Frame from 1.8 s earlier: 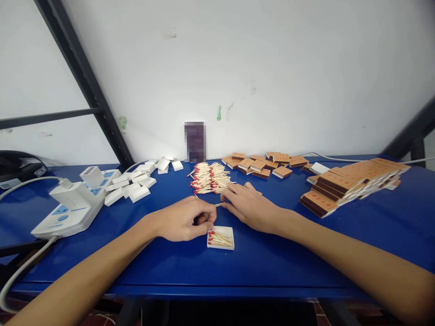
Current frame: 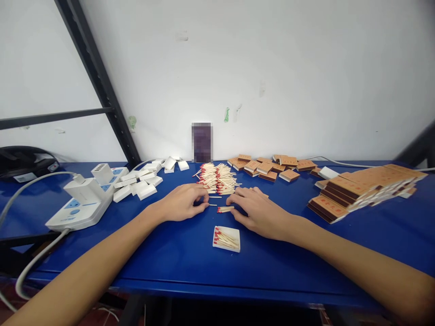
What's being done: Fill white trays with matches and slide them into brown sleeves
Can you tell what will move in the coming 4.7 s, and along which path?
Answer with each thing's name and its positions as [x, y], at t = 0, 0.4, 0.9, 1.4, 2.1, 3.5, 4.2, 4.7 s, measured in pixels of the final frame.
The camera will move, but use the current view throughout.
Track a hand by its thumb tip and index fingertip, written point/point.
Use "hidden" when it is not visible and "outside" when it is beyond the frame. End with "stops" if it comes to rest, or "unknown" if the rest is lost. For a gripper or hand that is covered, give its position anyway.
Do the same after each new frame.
small bunch of matches: [226, 209] [223, 208] [221, 208] [221, 210] [221, 210] [224, 210] [229, 230] hidden
left hand: [206, 204]/[203, 206] [220, 202]/[216, 209] [212, 217]/[216, 208] [212, 214]/[218, 213] [214, 211]/[218, 212] [219, 211]/[213, 214] [222, 234]/[219, 230] [211, 197]/[210, 197]
right hand: [233, 208]/[230, 210] [226, 208]/[226, 209] [228, 209]/[223, 208] [229, 209]/[226, 211] [228, 208]/[229, 211] [228, 213]/[230, 216] [229, 234]/[242, 244] [236, 200]/[238, 204]

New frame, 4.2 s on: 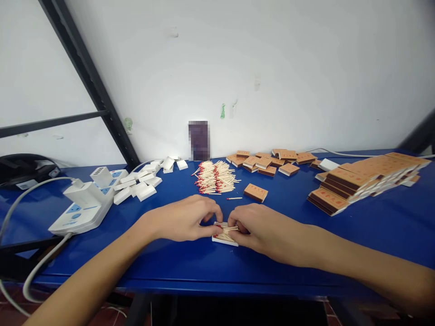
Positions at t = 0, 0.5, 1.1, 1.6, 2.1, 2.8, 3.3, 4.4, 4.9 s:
red-tipped match: hidden hidden [215, 198] [218, 207] hidden hidden hidden hidden hidden
red-tipped match: hidden hidden hidden hidden [207, 196] [212, 204] hidden hidden hidden
left hand: [221, 231]/[218, 227] [210, 195]/[209, 195] [210, 196]/[206, 198] [212, 209]/[209, 213] [201, 195]/[201, 196] [208, 203]/[206, 206] [210, 208]/[209, 211] [204, 194]/[202, 195] [203, 194]/[203, 197]
right hand: [228, 231]/[241, 240] [235, 197]/[237, 200] [226, 234]/[228, 223] [235, 218]/[234, 218] [231, 222]/[226, 222] [232, 192]/[233, 194] [230, 202]/[234, 207] [233, 193]/[231, 194] [232, 196]/[233, 201]

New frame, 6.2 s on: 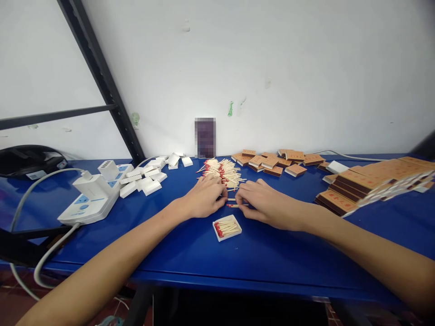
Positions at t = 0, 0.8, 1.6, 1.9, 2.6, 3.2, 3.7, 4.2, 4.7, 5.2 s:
red-tipped match: [230, 199] [214, 212] [221, 217] hidden hidden hidden hidden hidden hidden hidden
red-tipped match: hidden hidden hidden hidden [220, 199] [226, 208] hidden hidden hidden hidden
left hand: [226, 198]/[224, 200] [207, 221]/[202, 218] [210, 226]/[208, 222] [222, 226]/[222, 220] [218, 198]/[215, 199] [222, 208]/[220, 212] [222, 213]/[216, 209] [219, 239]/[217, 217] [223, 237]/[220, 221] [225, 225]/[221, 215]
right hand: [240, 206]/[244, 212] [232, 237]/[216, 233] [240, 214]/[234, 210] [241, 190]/[236, 188] [237, 196]/[238, 200] [239, 198]/[243, 203] [240, 206]/[243, 210] [248, 223]/[245, 223] [237, 230]/[233, 224] [234, 226]/[231, 227]

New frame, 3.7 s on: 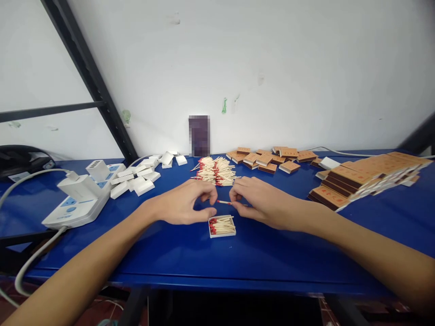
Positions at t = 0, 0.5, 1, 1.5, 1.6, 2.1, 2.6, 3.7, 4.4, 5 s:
white match tray: [222, 226] [222, 226] [219, 226] [217, 226] [217, 225] [214, 223] [214, 223] [221, 226] stops
left hand: [215, 212]/[209, 208] [212, 238]/[210, 216] [216, 237]/[214, 220] [219, 225]/[215, 214] [218, 226]/[215, 213] [219, 226]/[220, 214] [211, 218]/[211, 210] [210, 221]/[212, 209] [214, 220]/[212, 223] [218, 210]/[208, 216]
right hand: [234, 204]/[237, 208] [241, 222]/[238, 221] [230, 229]/[227, 223] [228, 225]/[225, 226] [226, 225]/[226, 226] [218, 228]/[228, 225] [219, 219]/[227, 221] [221, 241]/[219, 225] [226, 235]/[231, 220] [227, 216]/[235, 219]

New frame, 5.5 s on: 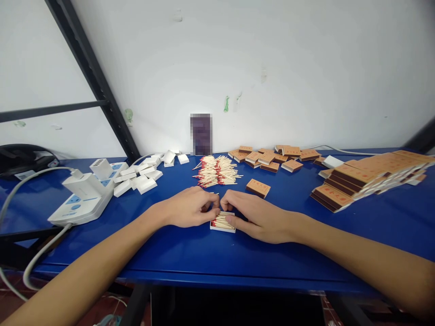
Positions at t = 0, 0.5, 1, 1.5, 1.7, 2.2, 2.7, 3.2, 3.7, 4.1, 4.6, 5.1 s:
red-tipped match: hidden hidden [212, 195] [212, 200] [206, 206] [210, 205] hidden hidden hidden hidden hidden hidden
red-tipped match: hidden hidden hidden hidden hidden hidden [232, 196] [223, 211] hidden hidden hidden hidden
left hand: [216, 213]/[214, 216] [217, 212]/[212, 217] [203, 190]/[201, 188] [205, 201]/[205, 204] [196, 209]/[201, 209] [197, 211]/[204, 210] [214, 221]/[218, 215] [207, 190]/[212, 188] [220, 198]/[216, 199] [210, 203]/[210, 205] [215, 209]/[213, 211] [219, 207]/[215, 208]
right hand: [227, 215]/[231, 217] [227, 215]/[230, 217] [227, 212]/[227, 211] [235, 188]/[231, 188] [234, 188]/[233, 188] [234, 187]/[231, 187] [237, 196]/[240, 200] [228, 216]/[231, 219] [235, 196]/[232, 194] [234, 193]/[237, 199] [232, 194]/[238, 202] [246, 197]/[244, 189]

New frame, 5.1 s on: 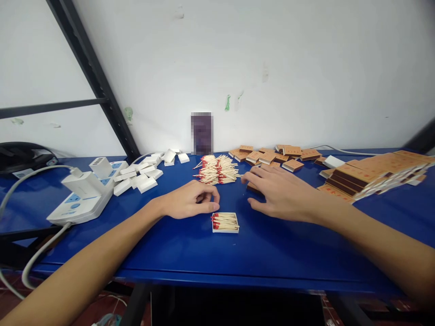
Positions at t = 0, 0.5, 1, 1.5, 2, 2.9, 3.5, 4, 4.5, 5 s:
white match tray: [225, 222] [224, 222] [223, 222] [225, 223] [225, 223] [227, 222] [227, 223] [227, 224] [225, 212] [220, 206]
brown matchbox sleeve: [259, 187] [259, 187] [259, 187] [259, 187] [259, 187] [259, 187] [259, 187] [259, 187] [257, 186] [243, 211]
left hand: [220, 206]/[216, 207] [227, 224]/[218, 215] [217, 236]/[220, 216] [219, 220]/[222, 211] [220, 215]/[220, 214] [225, 208]/[215, 216] [225, 215]/[219, 217] [225, 240]/[215, 215] [226, 223]/[215, 206] [225, 216]/[213, 204]
right hand: [247, 197]/[245, 188] [235, 237]/[228, 222] [232, 230]/[229, 218] [227, 214]/[230, 217] [227, 219]/[229, 219] [228, 215]/[231, 218] [229, 217]/[231, 219] [227, 218]/[230, 218] [260, 193]/[257, 186] [253, 220]/[247, 211]

